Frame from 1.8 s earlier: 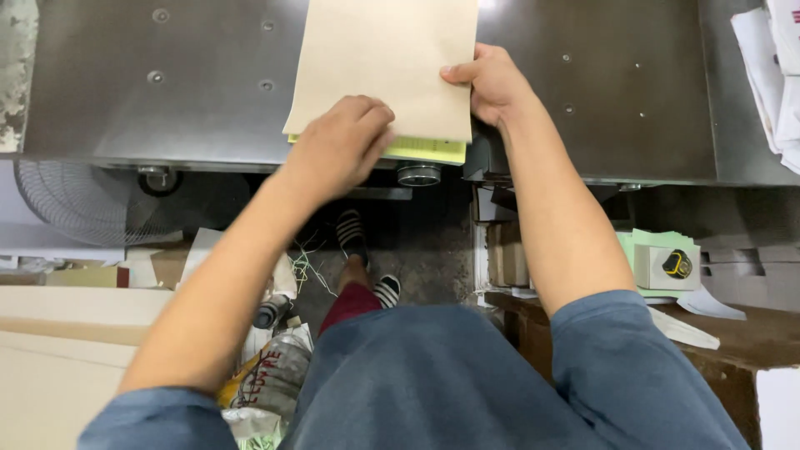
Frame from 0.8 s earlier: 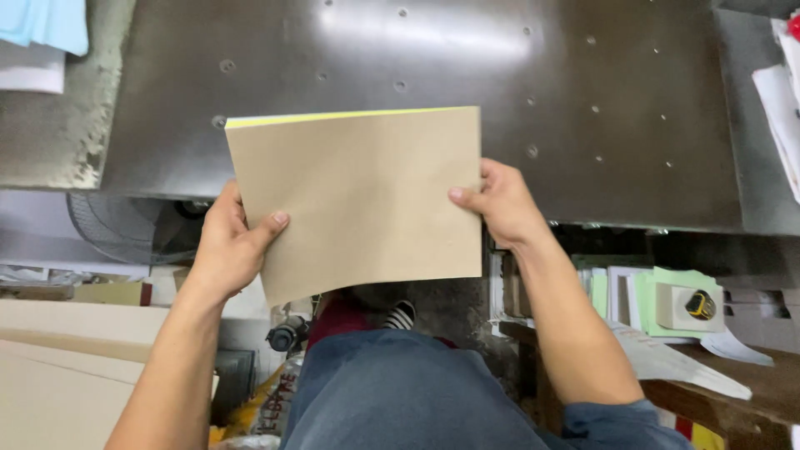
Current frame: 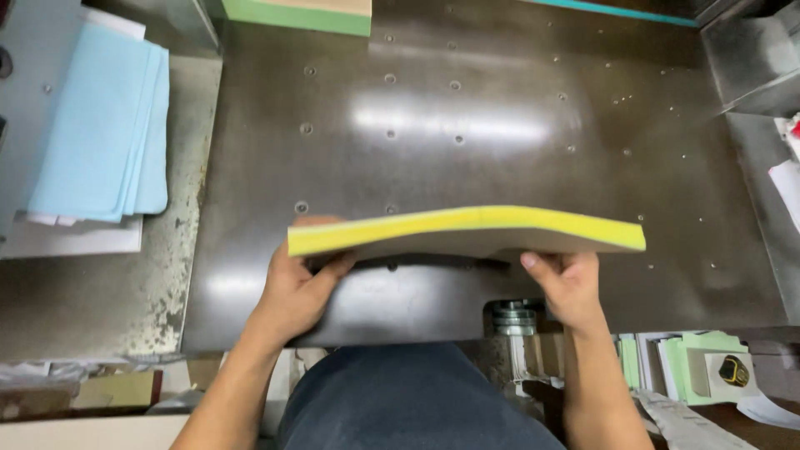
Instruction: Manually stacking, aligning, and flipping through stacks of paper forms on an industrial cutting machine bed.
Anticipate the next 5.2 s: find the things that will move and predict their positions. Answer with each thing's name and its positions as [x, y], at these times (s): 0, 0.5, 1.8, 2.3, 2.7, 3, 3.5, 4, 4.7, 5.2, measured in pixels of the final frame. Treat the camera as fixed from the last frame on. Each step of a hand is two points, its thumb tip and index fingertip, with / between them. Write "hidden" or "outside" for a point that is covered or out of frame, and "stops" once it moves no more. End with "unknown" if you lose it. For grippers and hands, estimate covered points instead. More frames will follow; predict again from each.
stack of paper forms with tan cover: [462, 235] [432, 236] [425, 253] outside outside outside outside outside outside outside
left hand: [350, 251]/[342, 223] [355, 206]/[339, 180] [379, 319]/[361, 276] [305, 7]/outside outside outside outside outside outside outside
right hand: [532, 254]/[545, 224] [507, 267]/[498, 247] [527, 305]/[512, 274] [437, 39]/[426, 30] outside outside outside outside outside outside

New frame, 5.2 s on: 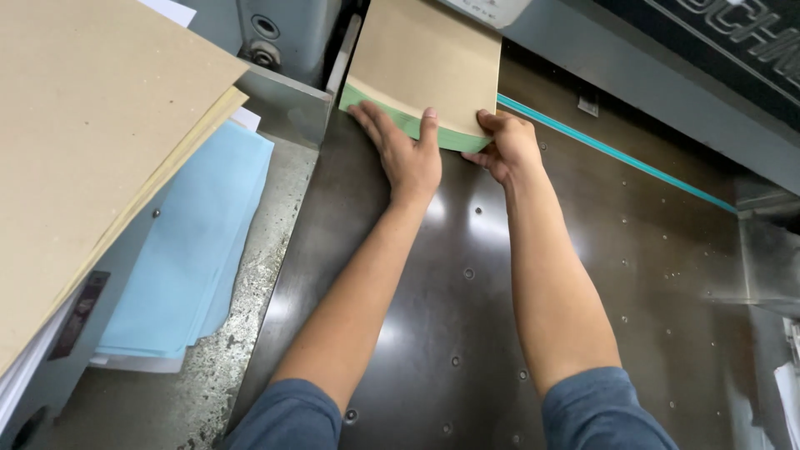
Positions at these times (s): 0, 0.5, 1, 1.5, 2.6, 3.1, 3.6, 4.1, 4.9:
stack of paper forms with tan cover: [422, 70] [569, 165] [591, 193] [590, 159] [590, 163] [593, 156] [589, 158] [592, 147] [583, 226]
left hand: [433, 113]/[361, 102] [506, 203]/[492, 173] [483, 239]/[467, 210] [479, 260]/[477, 244] [478, 261]/[476, 245] [479, 264]/[476, 248] [479, 262]/[477, 248] [480, 258]/[475, 243] [503, 269]/[484, 224]
right hand: [486, 112]/[475, 112] [618, 239]/[597, 230] [577, 258]/[555, 249] [545, 178]/[534, 175] [551, 178]/[542, 179] [553, 170]/[541, 174] [554, 161]/[539, 167] [555, 159]/[548, 166] [619, 297]/[601, 288]

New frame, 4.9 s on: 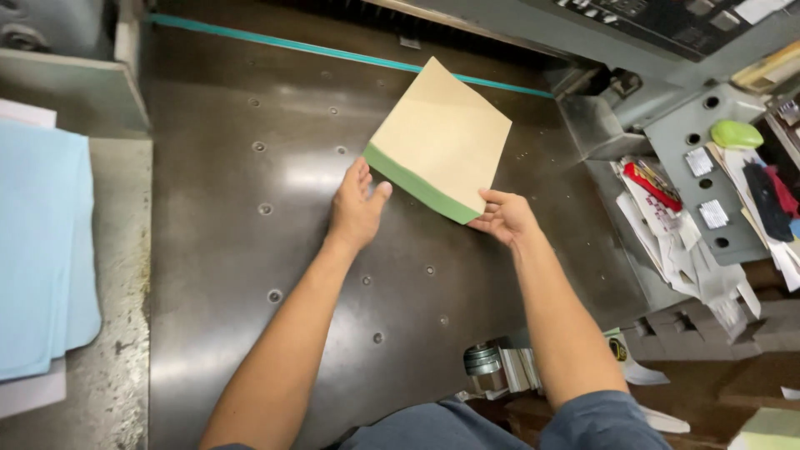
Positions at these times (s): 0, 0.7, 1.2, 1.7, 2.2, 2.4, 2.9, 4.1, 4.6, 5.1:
stack of paper forms with tan cover: [440, 138] [431, 88] [430, 96] [438, 94] [495, 169] [497, 182] [486, 176] [448, 410] [418, 362] [472, 277]
left hand: [387, 185]/[362, 156] [380, 170]/[346, 150] [377, 170]/[345, 151] [383, 168]/[352, 149] [469, 209]/[435, 188] [516, 237]/[465, 217] [499, 207]/[444, 186] outside [414, 449]/[374, 414] [464, 373]/[423, 318]
right hand: [486, 189]/[476, 191] [405, 119]/[399, 122] [405, 114]/[402, 122] [433, 141]/[429, 147] [557, 202]/[545, 209] [559, 201]/[547, 202] [554, 197]/[539, 199] [487, 334]/[468, 305] [464, 331]/[439, 289] [467, 300]/[463, 249]

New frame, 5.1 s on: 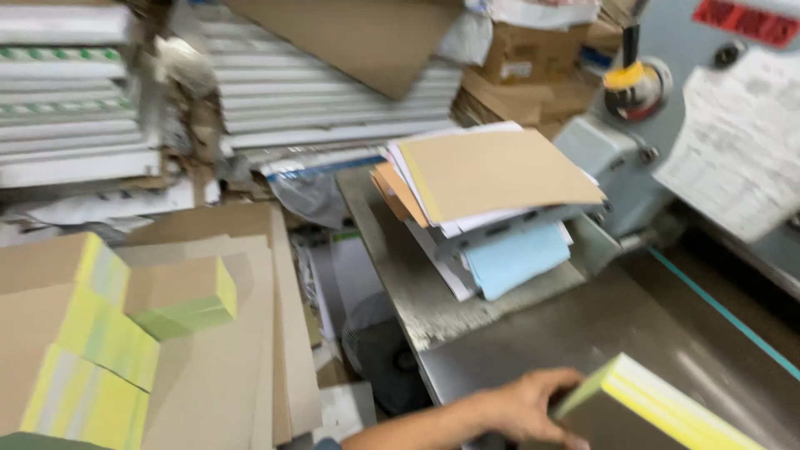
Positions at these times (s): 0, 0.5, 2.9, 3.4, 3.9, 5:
stack of paper forms with tan cover: [650, 415] outside hidden hidden [521, 407] [659, 385]
left hand: [575, 444]/[580, 389] [563, 399]/[563, 350] [459, 331]/[422, 313] unknown
right hand: [634, 448]/[667, 414] outside unknown

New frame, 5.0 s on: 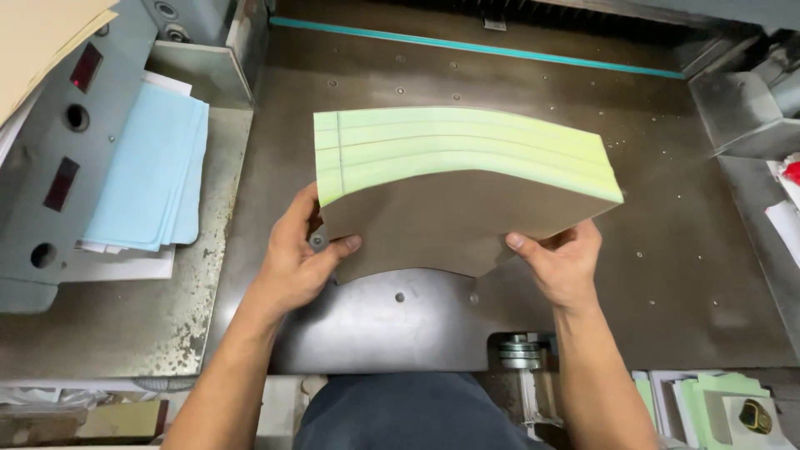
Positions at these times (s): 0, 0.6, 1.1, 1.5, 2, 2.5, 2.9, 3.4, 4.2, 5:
stack of paper forms with tan cover: [460, 194] [470, 197] [419, 231] [414, 247] [412, 253] [408, 251] [401, 291] [379, 328] [455, 408] [509, 293]
left hand: [356, 243]/[340, 186] [361, 245]/[346, 185] [362, 214]/[353, 217] [366, 212]/[354, 214] [361, 221]/[354, 221] [360, 226]/[352, 228] [371, 240]/[366, 232] unknown
right hand: [512, 237]/[535, 202] [507, 261]/[515, 237] [479, 230]/[470, 230] [436, 324]/[435, 287] [446, 294]/[441, 282] [402, 225]/[391, 199] [395, 227]/[380, 213] [447, 291]/[449, 278] [523, 411]/[508, 390] [550, 357]/[565, 307]

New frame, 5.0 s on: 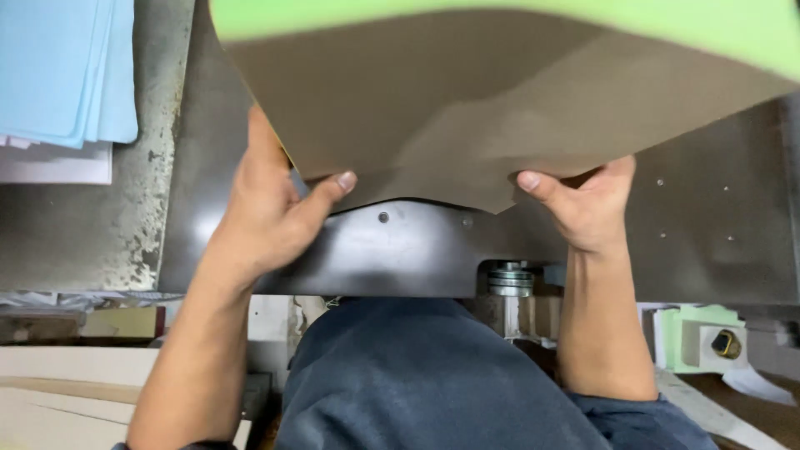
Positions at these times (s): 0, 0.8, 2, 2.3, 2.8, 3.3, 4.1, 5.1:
stack of paper forms with tan cover: [481, 94] [517, 35] [467, 67] [483, 46] [470, 63] [469, 73] [408, 83] [401, 106]
left hand: [352, 178]/[307, 90] [389, 109]/[347, 28] [362, 137]/[348, 71] [358, 121]/[345, 55] [360, 110]/[347, 78] [347, 129]/[341, 105] [327, 27]/[307, 56] [348, 92]/[338, 129]
right hand: [520, 171]/[544, 126] [562, 131]/[611, 65] [524, 159]/[552, 98] [587, 161]/[571, 88] [573, 134]/[581, 86] [577, 146]/[572, 92] [511, 77]/[505, 61] [489, 272]/[485, 263]

